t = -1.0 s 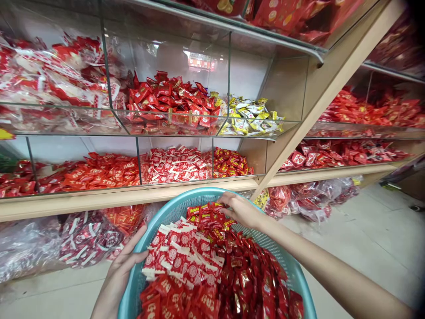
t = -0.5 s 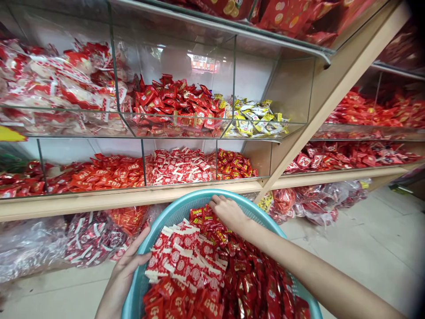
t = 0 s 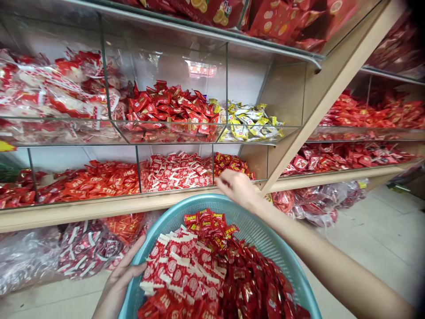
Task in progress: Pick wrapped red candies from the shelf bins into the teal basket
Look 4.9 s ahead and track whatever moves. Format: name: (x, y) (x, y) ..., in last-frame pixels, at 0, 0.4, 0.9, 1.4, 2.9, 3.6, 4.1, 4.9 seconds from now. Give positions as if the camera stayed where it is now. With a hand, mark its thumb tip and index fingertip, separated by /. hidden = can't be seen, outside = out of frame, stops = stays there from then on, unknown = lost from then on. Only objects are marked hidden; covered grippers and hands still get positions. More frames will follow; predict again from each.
red and yellow wrapped candy: hidden hidden hidden (217, 178) (214, 221) hidden hidden hidden
red and yellow wrapped candy: hidden hidden hidden hidden hidden (223, 171) (232, 163) (218, 216)
right hand: (217, 181)/(219, 186) (211, 180)/(217, 180) (213, 183)/(217, 180) (213, 181)/(218, 178) (216, 242)/(215, 228) (230, 175)/(220, 172) (232, 169)/(230, 163) (226, 216)/(221, 216)

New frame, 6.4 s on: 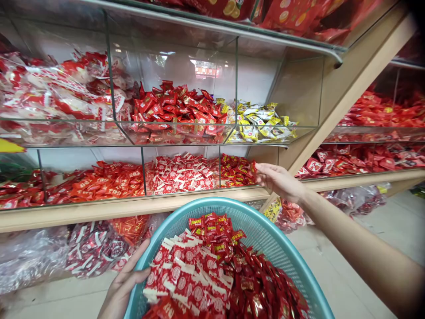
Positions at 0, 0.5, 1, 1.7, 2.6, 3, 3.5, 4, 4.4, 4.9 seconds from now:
red and yellow wrapped candy: (254, 168) (217, 214) (229, 219) (232, 225) hidden hidden hidden hidden hidden hidden
red and yellow wrapped candy: hidden hidden hidden hidden hidden (259, 174) (242, 225) (238, 226) (235, 224) hidden
right hand: (255, 168)/(250, 172) (220, 220)/(219, 215) (233, 222)/(237, 222) (236, 228)/(238, 230) (245, 182)/(253, 176) (254, 177)/(258, 182) (245, 228)/(246, 227) (243, 229)/(243, 228) (235, 225)/(240, 223) (246, 171)/(254, 171)

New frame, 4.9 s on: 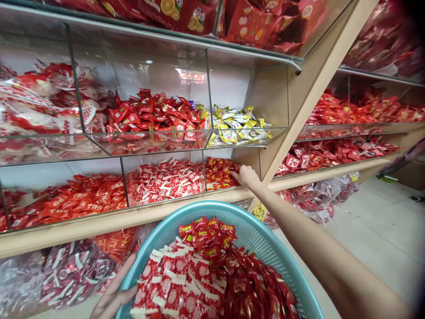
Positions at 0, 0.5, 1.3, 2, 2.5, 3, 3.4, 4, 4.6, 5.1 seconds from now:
teal plastic basket: (217, 272) (220, 282) (218, 289) (217, 286) (217, 286) (217, 285) (218, 286) (217, 282) (219, 286) (216, 292)
red and yellow wrapped candy: hidden (236, 171) (230, 226) (222, 231) (224, 230) (221, 229) (222, 228) hidden hidden hidden
left hand: (135, 276)/(133, 254) (138, 277)/(135, 254) (137, 280)/(133, 256) (136, 280)/(133, 257) (136, 281)/(133, 257) (135, 280)/(133, 257) (136, 278)/(134, 256) (137, 279)/(135, 255) (139, 280)/(134, 256) (140, 283)/(135, 255)
right hand: (232, 173)/(239, 172) (236, 176)/(238, 173) (233, 222)/(234, 225) (229, 248)/(224, 246) (231, 250)/(226, 245) (224, 245)/(222, 247) (226, 242)/(224, 243) (230, 176)/(231, 174) (229, 180)/(230, 176) (234, 189)/(235, 184)

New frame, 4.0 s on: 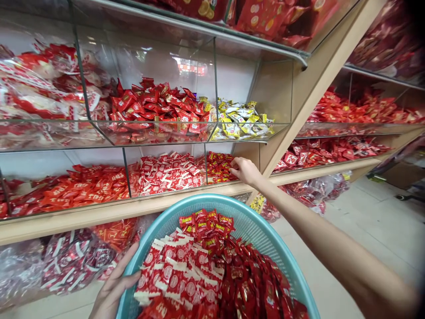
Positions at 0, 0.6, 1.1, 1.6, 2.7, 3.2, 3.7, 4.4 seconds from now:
teal plastic basket: (216, 268) (218, 272) (216, 277) (217, 282) (217, 272) (217, 278) stops
red and yellow wrapped candy: hidden (231, 169) (233, 173) (215, 227) hidden hidden hidden hidden
red and yellow wrapped candy: hidden hidden hidden hidden hidden (224, 171) (229, 162) (209, 223)
right hand: (231, 170)/(231, 168) (229, 174)/(230, 170) (235, 182)/(236, 178) (220, 245)/(218, 241) (226, 174)/(224, 169) (224, 180)/(223, 174) (230, 164)/(231, 164) (208, 230)/(207, 222)

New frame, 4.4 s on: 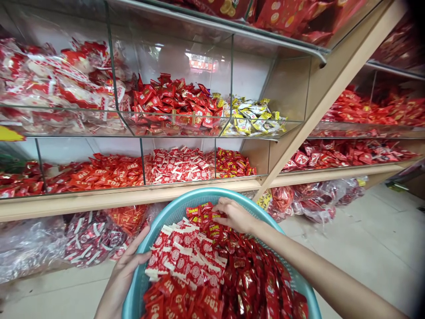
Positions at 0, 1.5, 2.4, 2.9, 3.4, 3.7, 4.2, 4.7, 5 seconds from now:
teal plastic basket: (220, 264) (219, 256) (219, 254) (220, 254) (221, 251) (221, 249) (219, 255) (221, 262) (222, 264)
red and yellow wrapped candy: hidden (239, 163) (197, 218) (197, 218) hidden hidden hidden hidden hidden
red and yellow wrapped candy: hidden hidden hidden hidden hidden hidden (225, 170) (243, 155) (218, 214)
right hand: (214, 220)/(213, 213) (236, 167)/(240, 167) (196, 223)/(200, 220) (193, 223)/(200, 218) (226, 168)/(226, 170) (228, 177)/(224, 174) (221, 177)/(225, 174) (242, 155)/(243, 159) (220, 215)/(223, 211)

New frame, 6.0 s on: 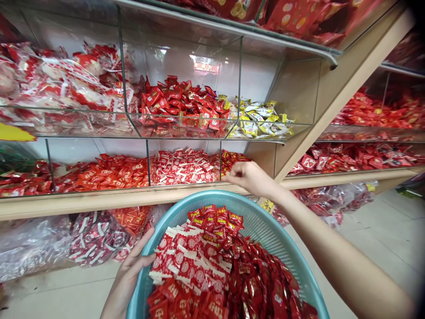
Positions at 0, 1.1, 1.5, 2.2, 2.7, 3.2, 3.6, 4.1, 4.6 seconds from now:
red and yellow wrapped candy: hidden hidden (225, 174) (204, 213) (198, 213) hidden hidden hidden hidden
red and yellow wrapped candy: hidden hidden hidden hidden hidden hidden (225, 169) (231, 167) (221, 206)
right hand: (223, 180)/(234, 185) (220, 182)/(224, 181) (223, 177)/(229, 178) (202, 219)/(207, 213) (198, 210)/(205, 206) (225, 173)/(222, 171) (225, 179)/(221, 175) (231, 172)/(232, 170) (224, 210)/(224, 208)

